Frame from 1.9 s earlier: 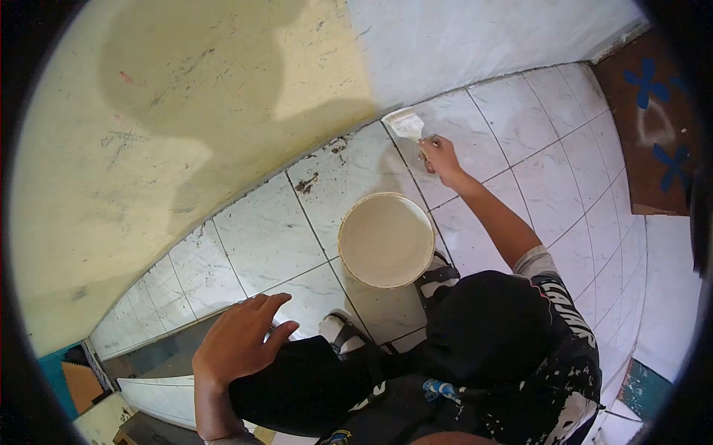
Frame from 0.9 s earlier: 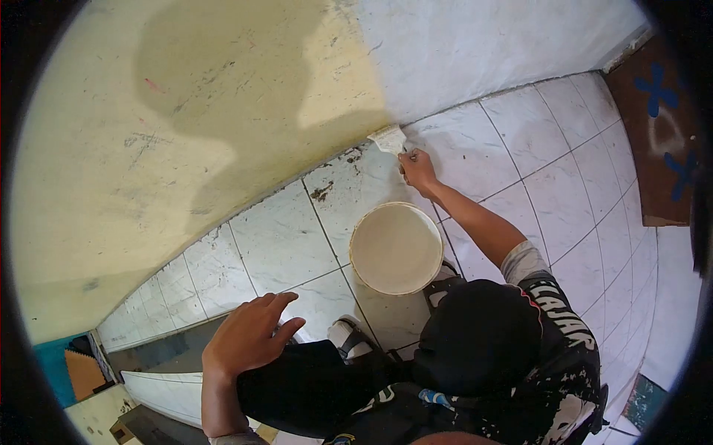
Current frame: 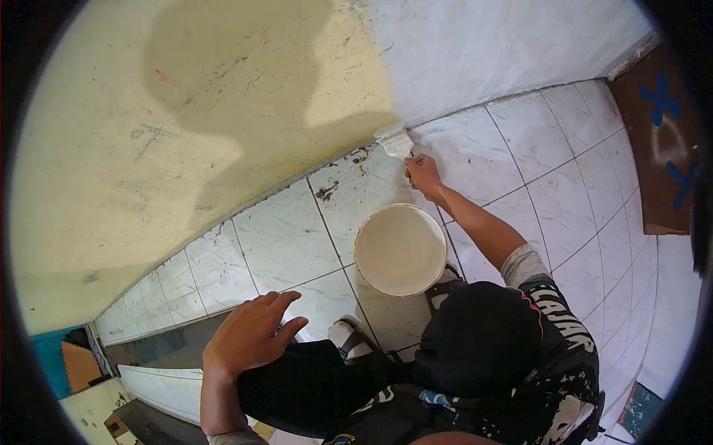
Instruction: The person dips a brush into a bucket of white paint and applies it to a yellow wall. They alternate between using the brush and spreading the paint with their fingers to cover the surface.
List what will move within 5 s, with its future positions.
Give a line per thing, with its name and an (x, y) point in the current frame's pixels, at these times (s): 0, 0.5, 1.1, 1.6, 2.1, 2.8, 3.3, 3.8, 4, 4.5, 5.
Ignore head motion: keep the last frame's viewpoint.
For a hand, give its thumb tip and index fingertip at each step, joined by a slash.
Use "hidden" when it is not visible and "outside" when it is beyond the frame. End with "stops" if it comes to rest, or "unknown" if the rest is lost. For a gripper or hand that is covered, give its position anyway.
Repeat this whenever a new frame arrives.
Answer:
wide paintbrush coated in white paint: (402, 150) (404, 154) (399, 127) (397, 126) (395, 88) (396, 108) (392, 61) (398, 131) (390, 91) outside (410, 124)
right hand: (404, 159)/(408, 166) (407, 164)/(410, 172) (407, 141)/(407, 149) (401, 137)/(406, 145) (403, 111)/(409, 119) (402, 117)/(407, 128) (399, 84)/(405, 94) (401, 138)/(405, 147) (398, 105)/(401, 117) outside/(406, 4) (419, 134)/(423, 146)

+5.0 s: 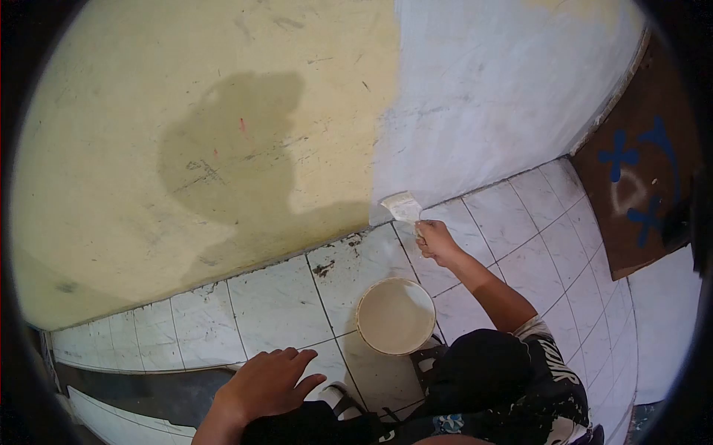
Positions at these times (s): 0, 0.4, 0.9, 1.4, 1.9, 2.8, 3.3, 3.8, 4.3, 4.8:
wide paintbrush coated in white paint: (408, 212) (449, 120) (440, 144) (416, 232) (382, 320) (392, 311) (429, 298) (503, 37) outside outside
left hand: (322, 378)/(310, 357) (330, 374)/(315, 354) (340, 366)/(326, 347) (332, 385)/(321, 362) (321, 391)/(309, 367) (321, 387)/(311, 364) (324, 378)/(315, 354) (393, 416)/(385, 392) (372, 405)/(367, 379) (373, 406)/(366, 381)
right hand: (415, 220)/(417, 230) (464, 135)/(464, 150) (447, 163)/(445, 175) (441, 231)/(446, 231) (407, 317)/(388, 306) (408, 300)/(413, 297) (454, 295)/(449, 299) (548, 96)/(533, 81) (420, 29)/(424, 3) outside

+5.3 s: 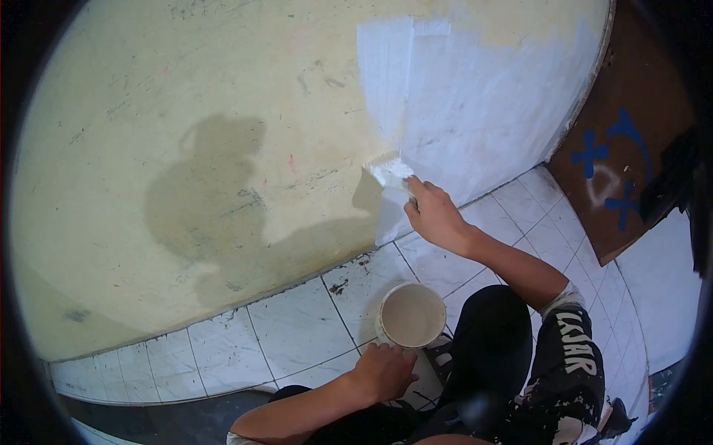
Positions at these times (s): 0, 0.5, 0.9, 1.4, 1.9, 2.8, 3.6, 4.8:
wide paintbrush coated in white paint: (397, 176) (415, 80) (403, 199) (436, 12) (392, 217) (445, 137) (450, 155) (417, 88)
left hand: (415, 379)/(404, 362) (415, 377)/(402, 362) (416, 377)/(404, 363) (415, 375)/(401, 360) (414, 376)/(399, 361) (414, 370)/(398, 357) (426, 341)/(405, 335) (395, 391)/(378, 378)
right hand: (411, 202)/(410, 180) (429, 114)/(432, 94) (415, 217)/(415, 203) (452, 34)/(450, 21) (405, 229)/(405, 214) (461, 163)/(461, 149) (459, 187)/(458, 162) (428, 129)/(431, 99)

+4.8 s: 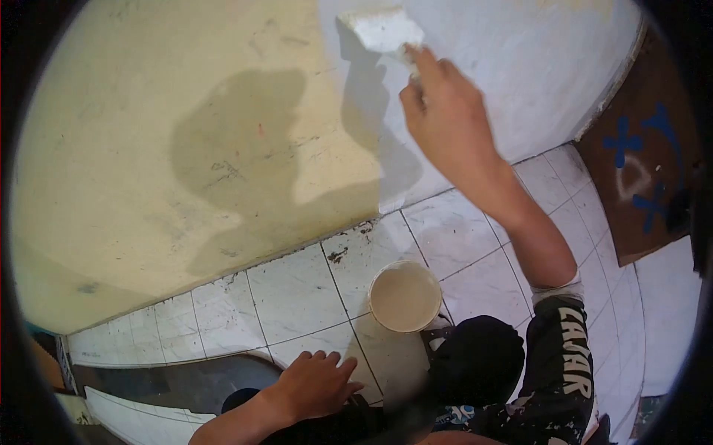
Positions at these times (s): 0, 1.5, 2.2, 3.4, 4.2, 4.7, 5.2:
wide paintbrush coated in white paint: (392, 37) (394, 302) (394, 299) (451, 305) (272, 24) (312, 138) (302, 86)
left hand: (358, 387)/(344, 369) (327, 386)/(326, 362) (326, 384)/(325, 359) (331, 376)/(328, 353) (326, 374)/(324, 351) (326, 376)/(317, 358) (326, 377)/(323, 356)
right hand: (408, 89)/(412, 50) (411, 305)/(400, 296) (407, 310)/(405, 307) (469, 312)/(458, 314) (294, 76)/(304, 42) (330, 178)/(329, 145) (317, 134)/(321, 100)

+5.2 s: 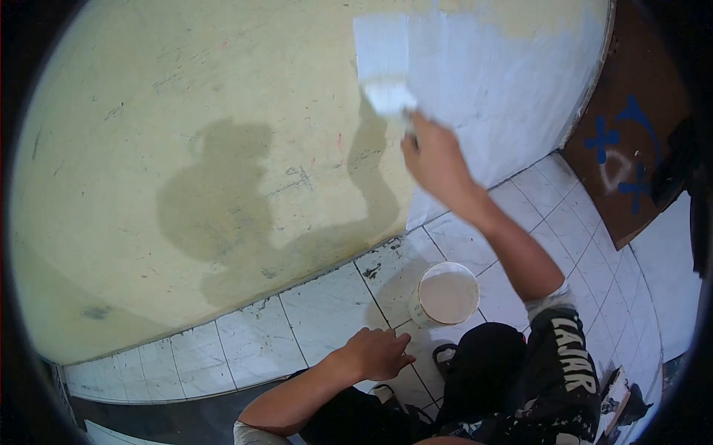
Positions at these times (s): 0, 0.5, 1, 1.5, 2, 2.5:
wide paintbrush coated in white paint: (397, 102) (418, 53) (394, 201) (406, 114) (422, 181) (434, 122)
left hand: (414, 358)/(402, 344) (415, 361)/(401, 348) (419, 365)/(404, 352) (417, 367)/(402, 353) (421, 367)/(406, 352) (433, 361)/(422, 347)
right hand: (409, 139)/(409, 115) (429, 95)/(428, 70) (406, 223)/(403, 204) (413, 152)/(415, 126) (430, 190)/(430, 181) (442, 152)/(442, 132)

